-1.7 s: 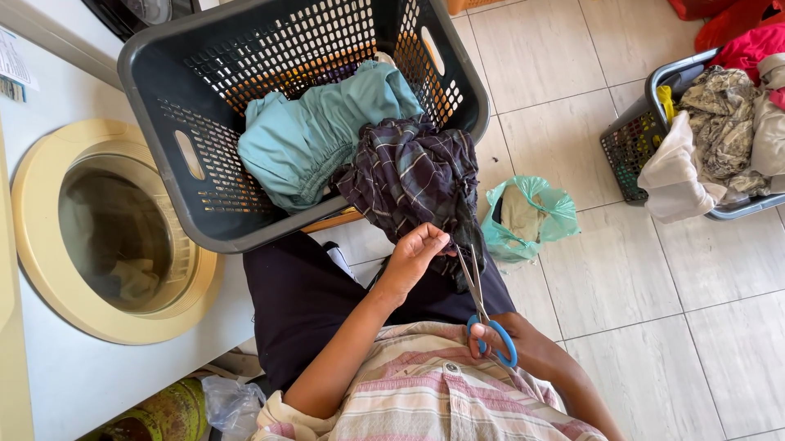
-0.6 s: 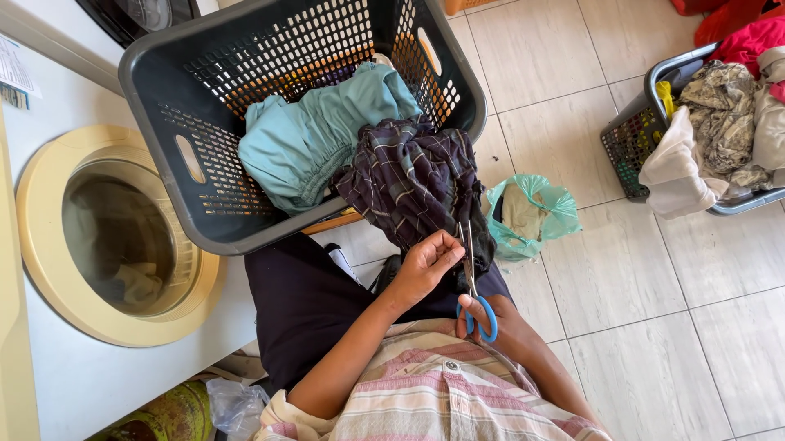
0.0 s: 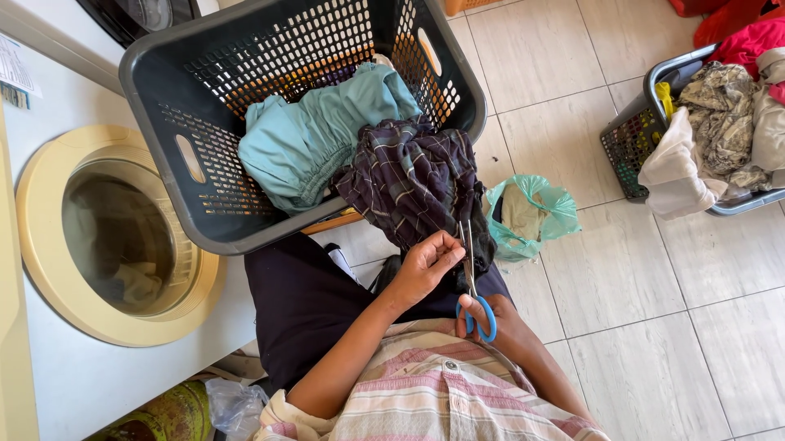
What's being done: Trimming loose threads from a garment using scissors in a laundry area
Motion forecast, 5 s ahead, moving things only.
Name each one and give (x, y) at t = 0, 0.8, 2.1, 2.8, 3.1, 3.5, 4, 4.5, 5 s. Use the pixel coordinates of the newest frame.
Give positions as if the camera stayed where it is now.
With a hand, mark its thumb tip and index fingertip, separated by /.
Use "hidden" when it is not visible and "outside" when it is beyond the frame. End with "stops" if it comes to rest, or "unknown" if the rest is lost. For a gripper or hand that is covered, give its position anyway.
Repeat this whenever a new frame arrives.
blue-handled scissors: (472, 287) (473, 283) (549, 267) (549, 252) (547, 251) (539, 247) (527, 211) (519, 216) (521, 214)
left hand: (459, 256)/(460, 258) (461, 258)/(461, 261) (516, 181)/(514, 181) (498, 180)/(496, 139) (491, 236)/(482, 221) (471, 231)/(471, 222) (433, 239)/(436, 231) (443, 236)/(440, 236) (441, 236)/(441, 234)
right hand: (461, 298)/(465, 338) (463, 295)/(463, 334) (524, 259)/(505, 266) (496, 242)/(516, 232) (499, 242)/(517, 232) (491, 237)/(509, 230) (470, 218)/(496, 201) (462, 227)/(485, 207) (464, 228)/(490, 206)

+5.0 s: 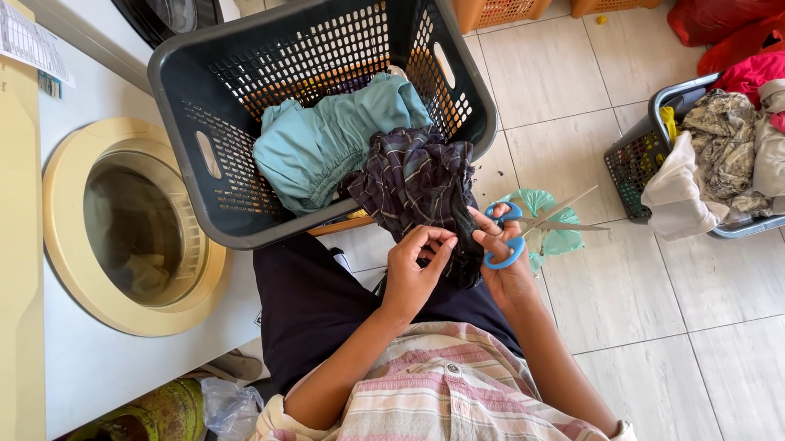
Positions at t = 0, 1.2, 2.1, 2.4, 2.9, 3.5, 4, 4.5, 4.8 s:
blue-handled scissors: (534, 223) (484, 303) (477, 283) (484, 283) (558, 254) (559, 239) (557, 234) (554, 227) (556, 224)
left hand: (454, 241)/(454, 239) (453, 244)/(455, 243) (461, 252)/(464, 249) (464, 248)/(465, 247) (474, 245)/(472, 245) (499, 197)/(499, 187) (474, 243)/(474, 240) (480, 248)/(469, 241) (465, 238)/(464, 240)
right hand: (476, 235)/(502, 214) (478, 322)/(487, 342) (466, 299)/(484, 331) (470, 298)/(475, 328) (511, 247)/(532, 240) (511, 234)/(535, 231) (510, 231)/(535, 227) (502, 226)/(531, 219) (506, 222)/(532, 215)

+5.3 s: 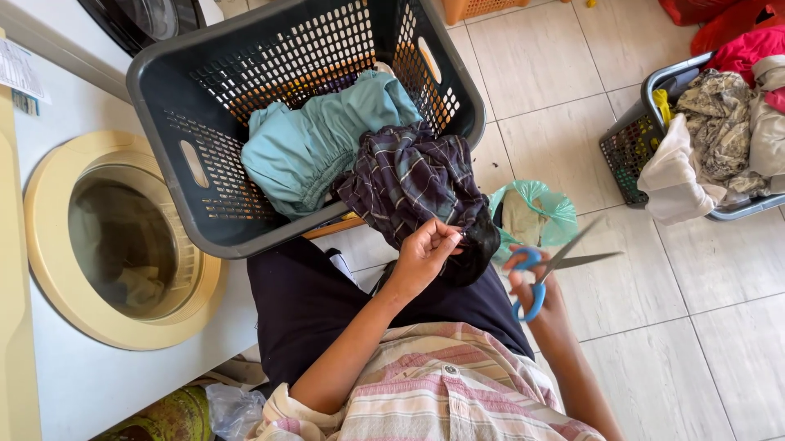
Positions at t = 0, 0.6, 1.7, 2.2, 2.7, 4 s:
blue-handled scissors: (548, 266) (486, 306) (484, 283) (484, 283) (486, 281) (552, 232)
left hand: (456, 239)/(458, 239) (466, 248)/(464, 247) (475, 257)/(473, 259) (475, 257)/(473, 260) (479, 258)/(474, 259) (468, 228)/(478, 219)
right hand: (508, 274)/(505, 265) (478, 320)/(477, 354) (467, 295)/(466, 326) (467, 296)/(470, 331) (470, 293)/(472, 330) (493, 230)/(519, 217)

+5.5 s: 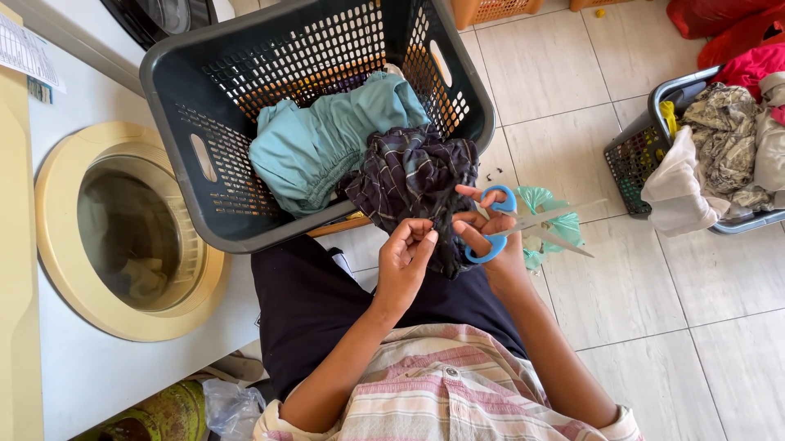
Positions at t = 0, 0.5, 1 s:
blue-handled scissors: (520, 224) (510, 246) (532, 256)
left hand: (436, 234)/(436, 230) (417, 245)/(427, 246) (451, 262)/(451, 246)
right hand: (456, 224)/(483, 209) (441, 250)/(454, 234) (449, 256)/(458, 226)

